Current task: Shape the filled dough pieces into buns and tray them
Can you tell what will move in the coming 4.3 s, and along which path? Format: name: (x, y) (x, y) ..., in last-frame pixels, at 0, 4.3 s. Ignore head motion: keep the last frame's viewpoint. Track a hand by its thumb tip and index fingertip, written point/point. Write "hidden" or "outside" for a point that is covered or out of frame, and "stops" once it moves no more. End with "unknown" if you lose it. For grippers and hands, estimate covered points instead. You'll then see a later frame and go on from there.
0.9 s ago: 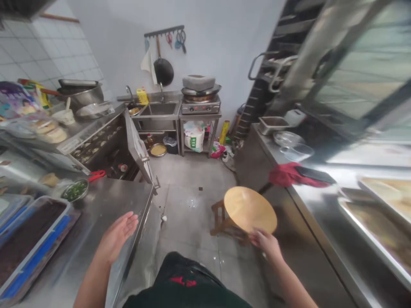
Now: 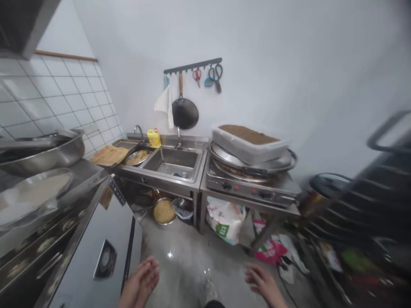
right hand: (250, 268)/(248, 266) (163, 134)/(165, 131)

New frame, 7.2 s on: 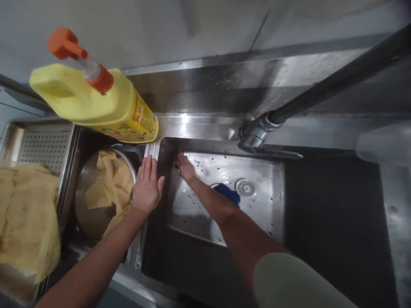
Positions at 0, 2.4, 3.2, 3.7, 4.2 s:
steel wool scourer: (178, 160) (197, 191) (203, 238) (209, 282) (246, 274)
right hand: (183, 174)/(177, 166) (204, 213)/(195, 204) unknown

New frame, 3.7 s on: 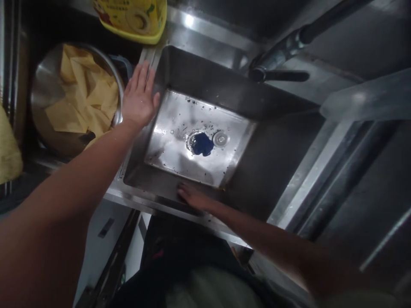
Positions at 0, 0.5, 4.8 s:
steel wool scourer: (182, 191) (208, 188) (228, 106)
left hand: (162, 95)/(155, 68) (162, 94)/(157, 66) (163, 91)/(163, 58)
right hand: (178, 190)/(176, 188) (200, 186)/(195, 185) (222, 108)/(227, 100)

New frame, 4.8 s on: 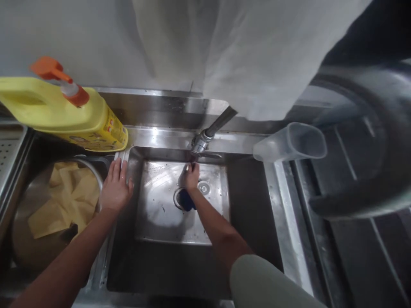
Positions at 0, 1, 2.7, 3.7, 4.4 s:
steel wool scourer: (191, 166) (204, 172) (222, 231) hidden (254, 250)
round metal drain cover: (204, 187) (207, 187) (147, 179) stops
right hand: (187, 170)/(189, 162) (197, 191)/(202, 180) (206, 226)/(206, 214) unknown

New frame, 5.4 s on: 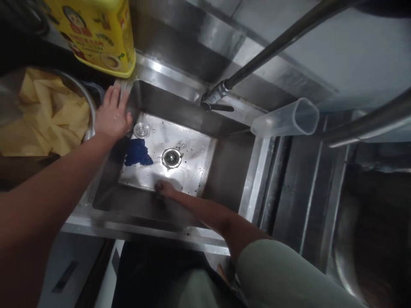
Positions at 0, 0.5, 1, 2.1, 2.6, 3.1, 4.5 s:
steel wool scourer: (159, 187) (179, 176) hidden (162, 154) (146, 163) (128, 173) (208, 152)
left hand: (136, 112)/(125, 91) (136, 113)/(130, 89) (137, 111)/(132, 86) stops
right hand: (164, 192)/(162, 186) (180, 176)/(182, 171) unknown

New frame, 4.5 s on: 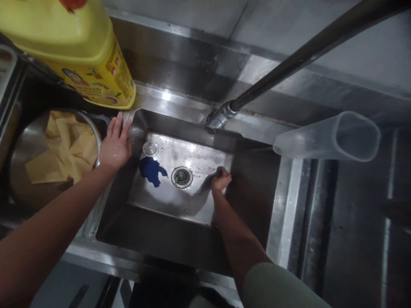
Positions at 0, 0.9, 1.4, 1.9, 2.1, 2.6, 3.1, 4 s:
steel wool scourer: (220, 173) (163, 174) (182, 177) (183, 213) (177, 181) (155, 200) (206, 177) (219, 169)
right hand: (212, 174)/(209, 165) (168, 176)/(166, 179) (184, 183)/(180, 181) (180, 207)/(180, 207) (176, 193)/(173, 192) (162, 197)/(156, 194) (202, 179)/(205, 171) (181, 187)/(180, 180)

